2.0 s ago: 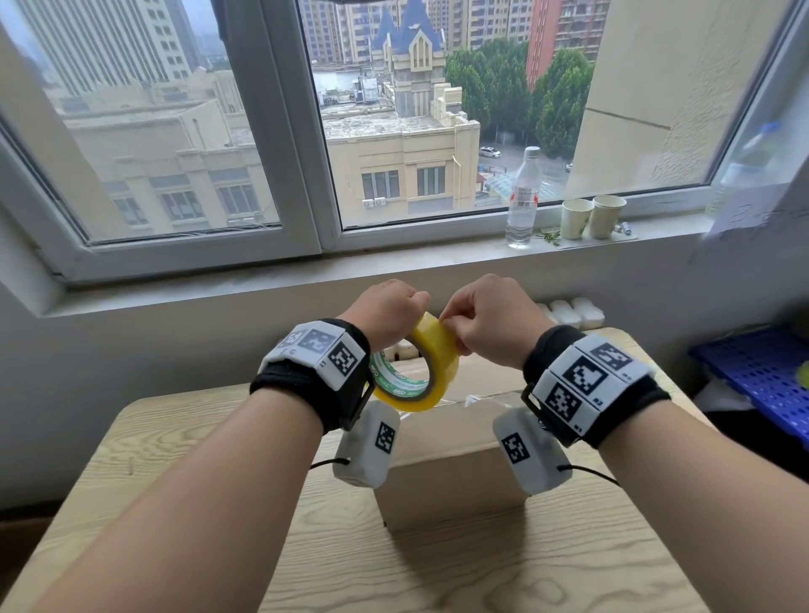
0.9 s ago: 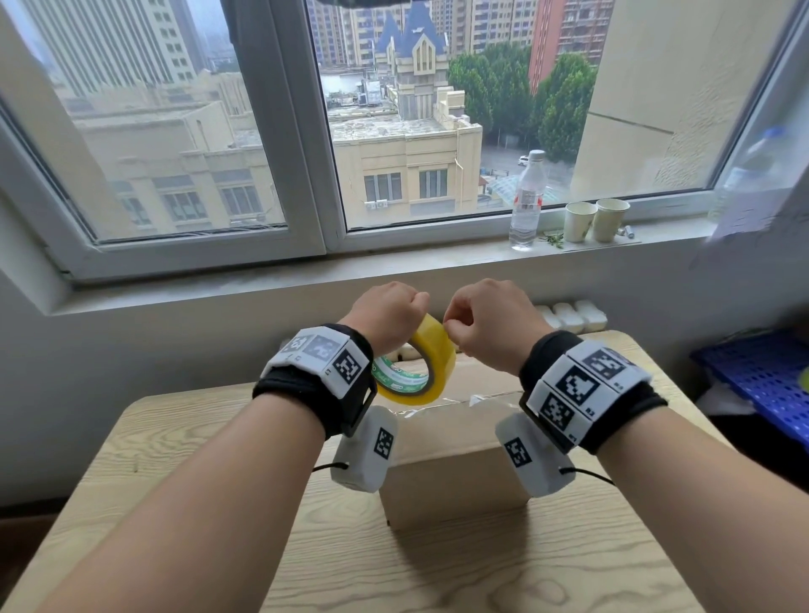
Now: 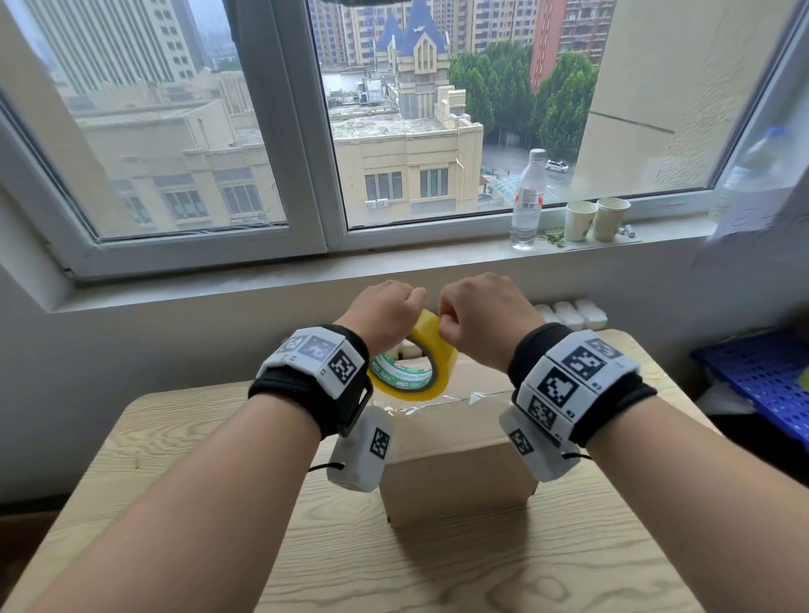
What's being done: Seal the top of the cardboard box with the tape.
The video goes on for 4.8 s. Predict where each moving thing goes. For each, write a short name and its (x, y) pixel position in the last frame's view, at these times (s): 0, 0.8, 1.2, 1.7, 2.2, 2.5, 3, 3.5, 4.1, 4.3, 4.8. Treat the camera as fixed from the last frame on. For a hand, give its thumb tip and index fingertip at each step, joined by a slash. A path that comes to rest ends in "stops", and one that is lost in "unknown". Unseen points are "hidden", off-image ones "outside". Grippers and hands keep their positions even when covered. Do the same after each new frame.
yellow tape roll: (413, 356) (395, 357) (375, 356) (363, 357) (378, 358) (395, 358) (421, 365) (435, 371) (455, 363) (454, 363) (465, 363)
left hand: (419, 287)/(406, 319) (401, 288)/(384, 317) (385, 288)/(369, 320) (376, 289)/(362, 322) (391, 285)/(381, 317) (402, 284)/(388, 320) (421, 288)/(407, 323) (434, 294)/(422, 329) (447, 287)/(442, 324) (445, 287)/(442, 325) (457, 289)/(453, 325)
right hand: (443, 311)/(444, 322) (429, 316)/(415, 326) (409, 320)/(398, 332) (391, 316)/(389, 326) (408, 317)/(401, 330) (422, 309)/(423, 318) (445, 320)/(438, 334) (462, 332)/(457, 340) (487, 320)/(471, 328) (487, 324)/(478, 330) (496, 320)/(484, 330)

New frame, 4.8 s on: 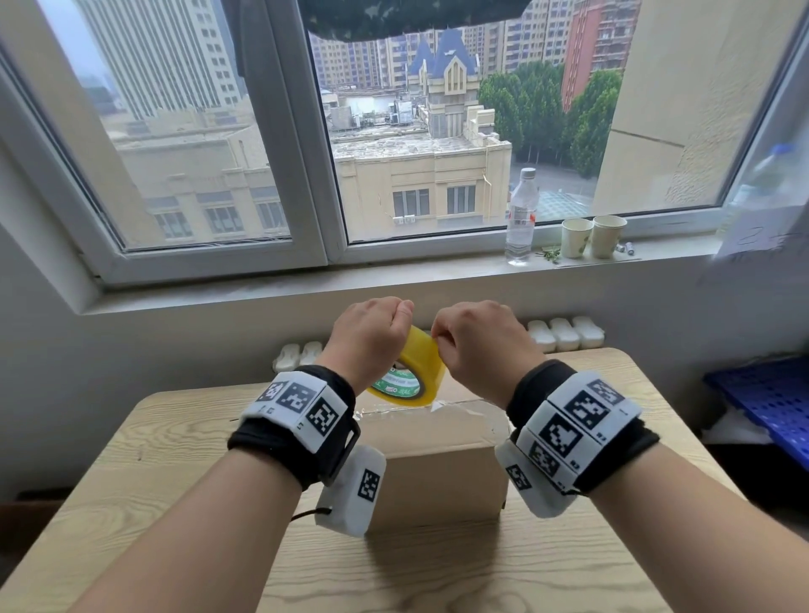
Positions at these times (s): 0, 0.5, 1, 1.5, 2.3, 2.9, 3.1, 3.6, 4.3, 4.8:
yellow tape roll: (408, 368) (410, 371) (412, 374) (405, 376) (411, 363) (422, 330) (412, 329) (396, 316) (394, 319) (436, 296)
left hand: (406, 299)/(397, 332) (409, 298)/(402, 333) (414, 301)/(402, 334) (408, 301)/(395, 335) (429, 309)/(424, 320) (379, 291)/(380, 301) (375, 300)/(367, 314) (338, 271)/(345, 283) (344, 301)/(335, 308) (383, 283)/(380, 256)
right hand: (436, 328)/(429, 337) (438, 328)/(436, 335) (443, 336)/(447, 338) (438, 342)/(440, 349) (431, 320)/(434, 317) (440, 323)/(434, 308) (437, 322)/(424, 308) (428, 325)/(416, 313) (428, 326)/(413, 313) (450, 318)/(444, 301)

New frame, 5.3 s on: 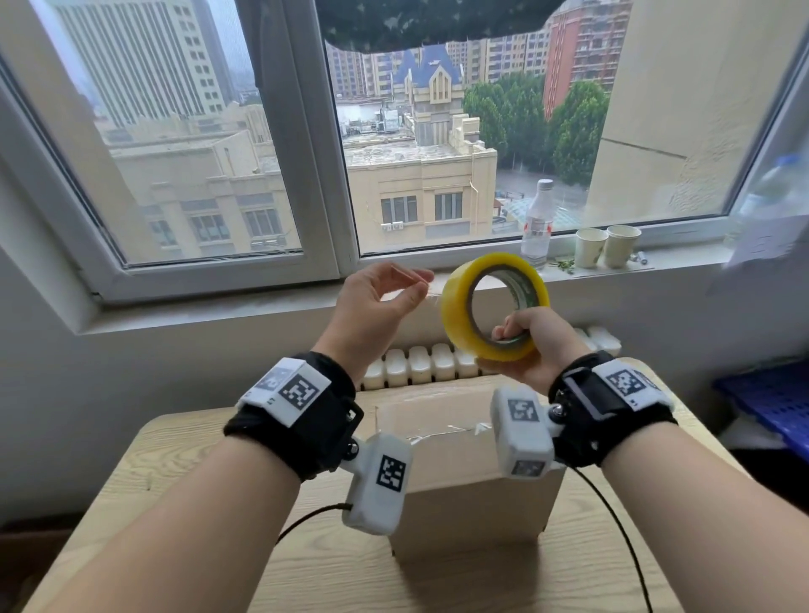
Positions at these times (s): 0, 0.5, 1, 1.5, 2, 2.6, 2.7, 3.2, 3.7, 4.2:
yellow tape roll: (494, 307) (487, 289) (456, 316) (490, 347) (479, 341) (424, 364) (422, 364) (420, 373) (422, 364) (439, 378)
left hand: (428, 290)/(429, 291) (474, 328)/(440, 316) (414, 305)/(409, 315) (376, 275)/(367, 291) (370, 372)/(362, 340) (355, 350)/(362, 313) (370, 373)/(386, 310) (402, 375)/(409, 330) (401, 387)/(401, 357) (434, 380)/(440, 333)
right hand: (507, 340)/(505, 326) (490, 303)/(493, 306) (465, 358)/(473, 303) (506, 358)/(510, 334) (493, 350)/(498, 330) (431, 336)/(428, 356) (430, 340)/(424, 355) (417, 339)/(410, 359) (445, 335)/(431, 351) (430, 336)/(423, 356)

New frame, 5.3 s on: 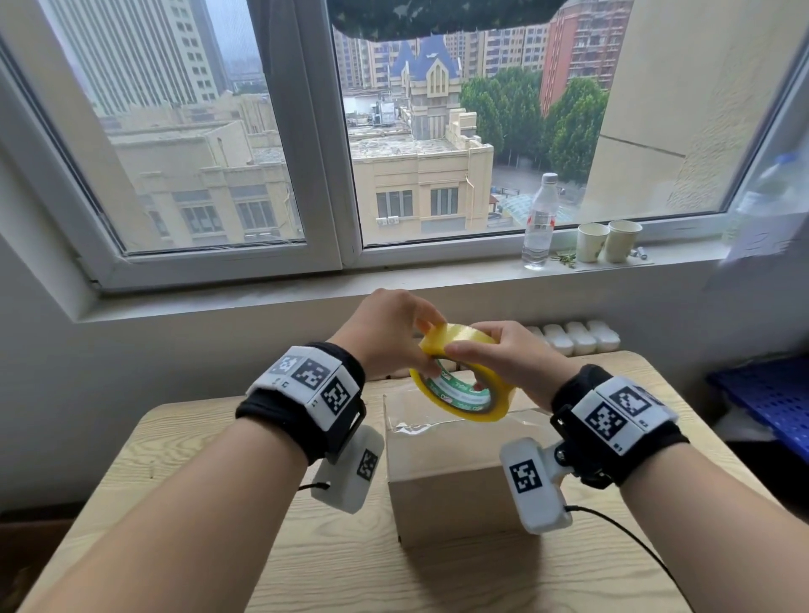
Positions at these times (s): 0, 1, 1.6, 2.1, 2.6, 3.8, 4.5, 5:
yellow tape roll: (461, 373) (472, 354) (480, 338) (490, 340) (466, 330) (527, 345) (543, 380) (577, 361)
left hand: (442, 373)/(447, 331) (405, 300)/(402, 310) (435, 317)/(432, 308) (430, 339)/(443, 345) (423, 314)/(399, 311) (495, 343)/(491, 357) (447, 392)/(430, 413) (459, 377)/(436, 383)
right hand: (440, 348)/(443, 356) (477, 327)/(460, 330) (506, 298)/(488, 311) (516, 309)/(495, 315) (484, 316)/(482, 305) (543, 321)/(545, 312) (541, 369)/(525, 351) (576, 345)/(582, 326)

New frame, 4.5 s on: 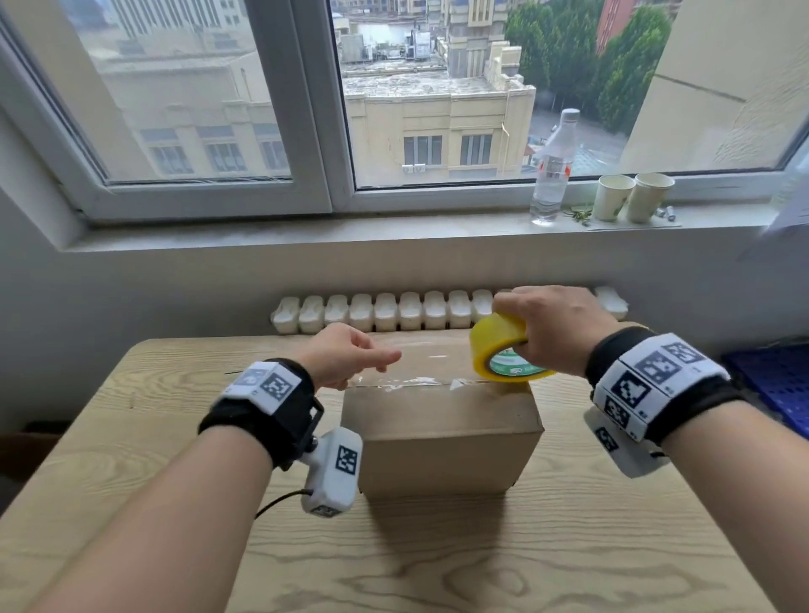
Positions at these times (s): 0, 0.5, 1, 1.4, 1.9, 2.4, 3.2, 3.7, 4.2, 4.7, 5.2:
yellow tape roll: (511, 348) (552, 329) (545, 354) (538, 358) (545, 368) (536, 365) (542, 362) (541, 360) (547, 349) (554, 344) (578, 360)
left hand: (403, 351)/(383, 372) (415, 336)/(388, 341) (407, 364)/(374, 359) (404, 380)/(373, 378) (409, 386)/(365, 380) (399, 385)/(339, 350) (280, 401)/(287, 397) (467, 379)/(452, 316) (466, 450)/(481, 336) stops
right hand: (509, 335)/(495, 314) (555, 312)/(564, 290) (590, 339)/(554, 322) (567, 329)/(530, 317) (578, 343)/(541, 334) (571, 337)/(529, 328) (576, 336)/(533, 328) (573, 335)/(533, 327) (565, 339)/(555, 317) (592, 337)/(575, 319) (616, 352)/(595, 336)

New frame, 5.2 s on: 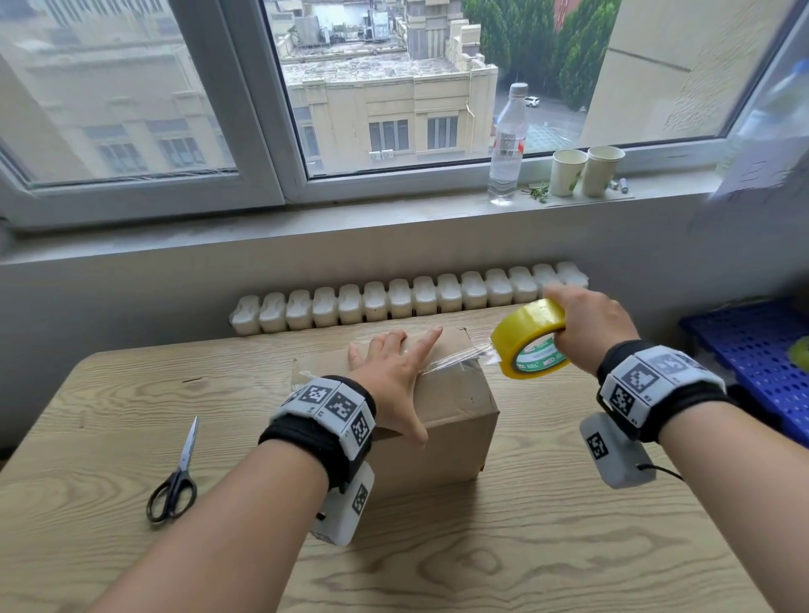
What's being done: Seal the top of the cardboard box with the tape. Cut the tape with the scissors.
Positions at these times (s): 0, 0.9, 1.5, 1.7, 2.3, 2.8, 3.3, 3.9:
yellow tape roll: (531, 339) (506, 368) (490, 384) (494, 372) (500, 389) hidden hidden (473, 397)
brown cardboard box: (402, 417) (402, 417) (402, 417) (402, 417) (402, 417) (402, 417) (389, 434) (356, 433)
left hand: (426, 443)/(440, 323) (423, 447)/(450, 340) (417, 440)/(443, 339) (416, 440)/(443, 340) (417, 440)/(443, 341) (433, 447)/(442, 345) (311, 333)/(329, 299) (208, 408)/(209, 408)
right hand: (569, 328)/(548, 313) (541, 357)/(525, 348) (491, 372)/(467, 351) (484, 384)/(462, 353) (520, 382)/(474, 337) (484, 384)/(465, 346) (463, 353)/(455, 358) (328, 370)/(332, 368)

